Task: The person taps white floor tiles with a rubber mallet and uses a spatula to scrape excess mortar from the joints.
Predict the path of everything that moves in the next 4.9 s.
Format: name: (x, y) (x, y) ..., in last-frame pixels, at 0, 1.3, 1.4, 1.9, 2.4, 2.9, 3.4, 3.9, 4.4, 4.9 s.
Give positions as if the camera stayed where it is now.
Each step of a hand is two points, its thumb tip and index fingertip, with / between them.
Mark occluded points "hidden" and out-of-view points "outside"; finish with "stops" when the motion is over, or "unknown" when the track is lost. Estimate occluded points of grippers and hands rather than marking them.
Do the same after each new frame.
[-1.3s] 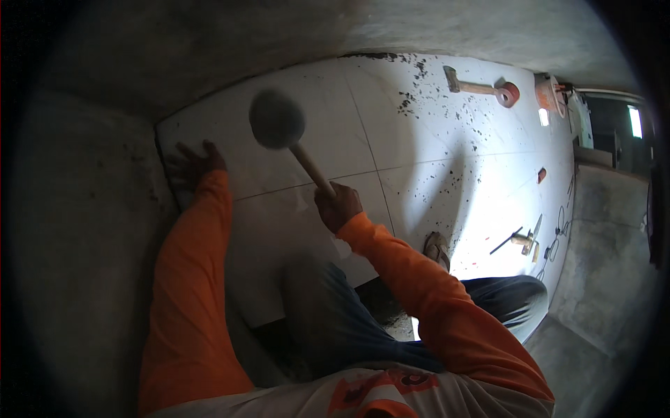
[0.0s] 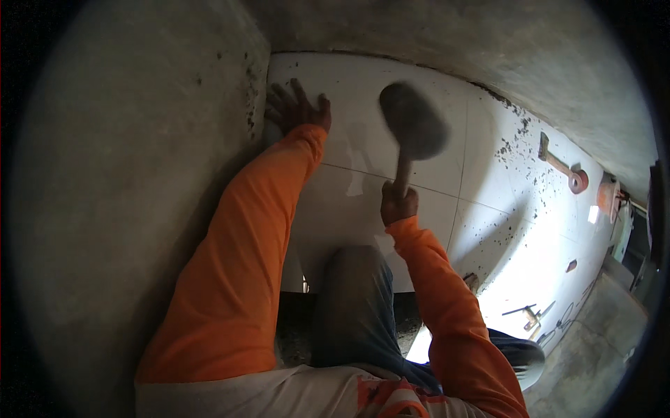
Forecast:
rubber mallet with wooden handle: (408, 146) (366, 125) (364, 105) (362, 129) (353, 158) (338, 157) (351, 159) (499, 226) (483, 254) (484, 254)
left hand: (316, 95)/(285, 80) (319, 88)/(300, 59) (318, 89)/(299, 62) (301, 88)/(289, 67) (312, 106)/(309, 81) (314, 98)/(303, 76) (310, 91)/(304, 70) (281, 93)/(275, 77) (260, 152)/(259, 143) (262, 155)/(258, 144)
right hand: (387, 190)/(391, 197) (388, 187)/(388, 195) (386, 190)/(387, 198) (382, 196)/(384, 204) (378, 203)/(381, 208) (368, 204)/(373, 209) (378, 204)/(383, 208) (468, 231)/(475, 228) (474, 247)/(466, 250) (472, 248)/(465, 252)

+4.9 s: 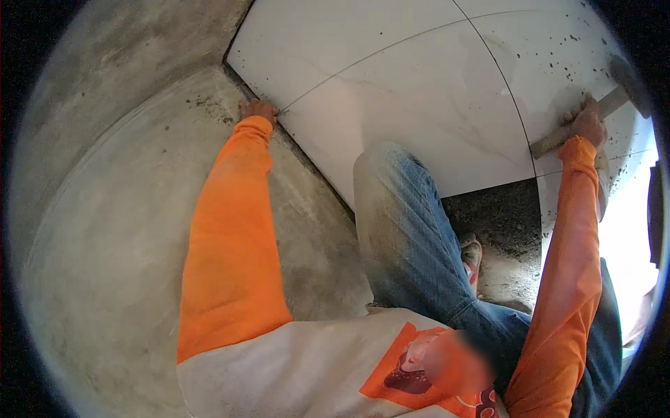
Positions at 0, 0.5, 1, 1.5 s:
rubber mallet with wooden handle: (609, 103) (610, 102) (609, 101) (596, 85)
left hand: (273, 118)/(268, 112) (302, 134)/(288, 123) (299, 119)/(282, 117) (292, 129)/(278, 128)
right hand: (586, 94)/(580, 106) (588, 96)/(579, 103) (586, 94)/(577, 100) (580, 82)/(568, 89)

